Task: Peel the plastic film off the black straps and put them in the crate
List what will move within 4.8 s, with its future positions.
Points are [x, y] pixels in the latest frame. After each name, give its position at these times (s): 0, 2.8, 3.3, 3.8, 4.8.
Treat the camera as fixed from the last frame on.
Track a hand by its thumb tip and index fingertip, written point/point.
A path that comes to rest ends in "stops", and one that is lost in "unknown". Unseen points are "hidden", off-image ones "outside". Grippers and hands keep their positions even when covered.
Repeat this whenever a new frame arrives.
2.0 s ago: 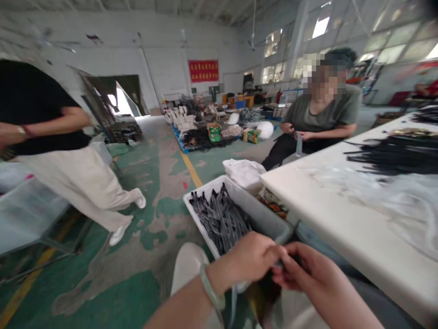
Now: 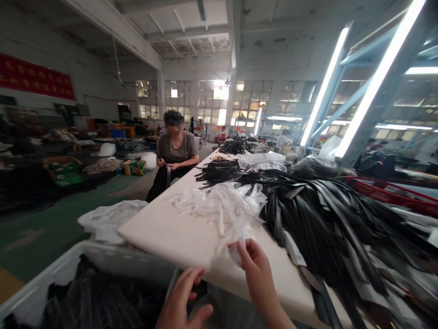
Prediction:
clear plastic sleeve: [234, 249] hidden hidden outside outside
black strap: hidden hidden [278, 212] [213, 302] [197, 282]
right hand: [238, 240]/[236, 248] [250, 277]/[250, 272] [270, 227]/[278, 233] outside outside

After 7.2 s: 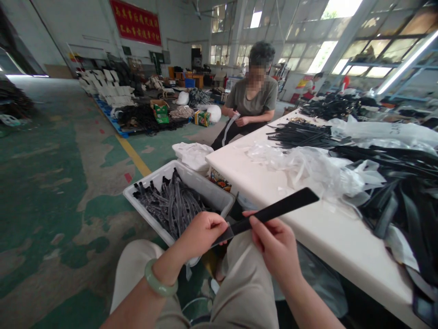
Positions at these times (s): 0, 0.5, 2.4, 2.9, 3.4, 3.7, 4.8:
clear plastic sleeve: [195, 258] [197, 244] hidden hidden hidden hidden hidden
black strap: [264, 216] [228, 213] hidden hidden hidden hidden hidden
clear plastic sleeve: hidden hidden [271, 232] [259, 237] [243, 244] [234, 249] [226, 264]
black strap: hidden hidden hidden outside [433, 213] [346, 226] [329, 226]
left hand: [230, 225]/[227, 241] [222, 207]/[215, 222] unknown
right hand: [248, 218]/[242, 218] [233, 203]/[237, 213] [305, 215]/[309, 203] [434, 239]/outside [378, 237]/[365, 241] [275, 241]/[276, 243] [263, 240]/[267, 245]

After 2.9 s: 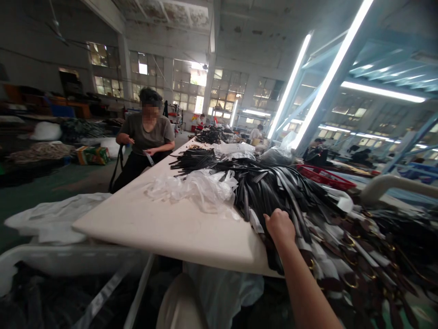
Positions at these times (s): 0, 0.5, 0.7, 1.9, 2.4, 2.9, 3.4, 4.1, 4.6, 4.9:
clear plastic sleeve: [162, 326] outside outside outside outside outside outside outside outside outside
black strap: [268, 203] [246, 215] [208, 265] [200, 272] [199, 271] [206, 259] [187, 278] [159, 322] [165, 298] [142, 319]
right hand: [264, 216]/[267, 217] [232, 252]/[234, 253] outside outside outside outside outside [155, 314]/[150, 311] outside outside

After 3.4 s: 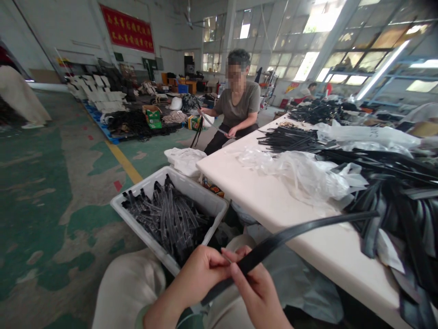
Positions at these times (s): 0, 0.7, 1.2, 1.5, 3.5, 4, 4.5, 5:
clear plastic sleeve: [209, 296] [203, 278] [201, 274] [194, 275] hidden hidden hidden hidden
black strap: [287, 234] [261, 245] [271, 234] [254, 234] hidden hidden hidden hidden
clear plastic sleeve: hidden hidden hidden hidden [300, 214] [293, 225] [283, 241] [247, 260]
black strap: hidden hidden hidden hidden hidden hidden [380, 214] [345, 211]
left hand: [234, 271]/[226, 288] [223, 264]/[222, 279] [218, 257]/[215, 272] [214, 255]/[214, 266] unknown
right hand: [239, 259]/[231, 247] [261, 238]/[253, 234] [234, 246]/[230, 240] [234, 241]/[230, 234] [309, 231]/[299, 228] [345, 227]/[344, 230] [370, 237]/[367, 238] [301, 239]/[296, 236]

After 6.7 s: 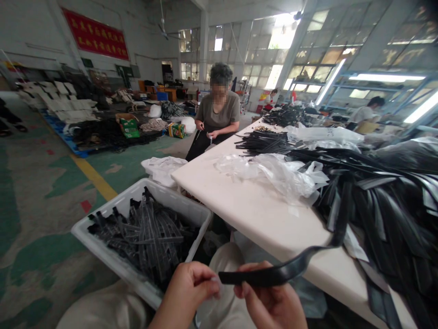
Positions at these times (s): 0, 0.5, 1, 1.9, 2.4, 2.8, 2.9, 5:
clear plastic sleeve: [211, 294] [216, 286] [215, 284] hidden hidden hidden hidden outside
black strap: hidden hidden [307, 263] hidden hidden [233, 267] [241, 266] [245, 284]
left hand: [219, 285]/[221, 290] [218, 283]/[218, 287] [217, 282]/[218, 285] [202, 315]/[205, 298] unknown

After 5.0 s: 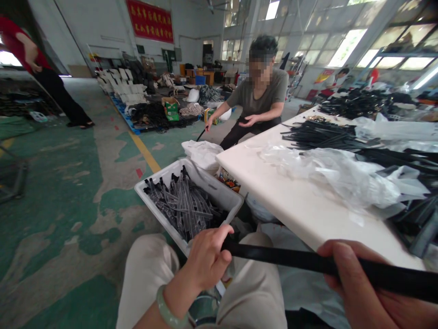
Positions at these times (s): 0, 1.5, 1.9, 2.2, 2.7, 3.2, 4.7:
clear plastic sleeve: [222, 279] [201, 210] hidden hidden hidden hidden hidden
black strap: [308, 260] [201, 207] hidden hidden hidden hidden hidden
clear plastic sleeve: hidden hidden hidden hidden [298, 171] [314, 224] [214, 234]
left hand: [231, 255]/[236, 235] [224, 161]/[218, 155] [223, 174]/[211, 162] [210, 219]/[211, 205] [263, 196]/[263, 191] [313, 225]/[306, 232] [215, 224]/[215, 225]

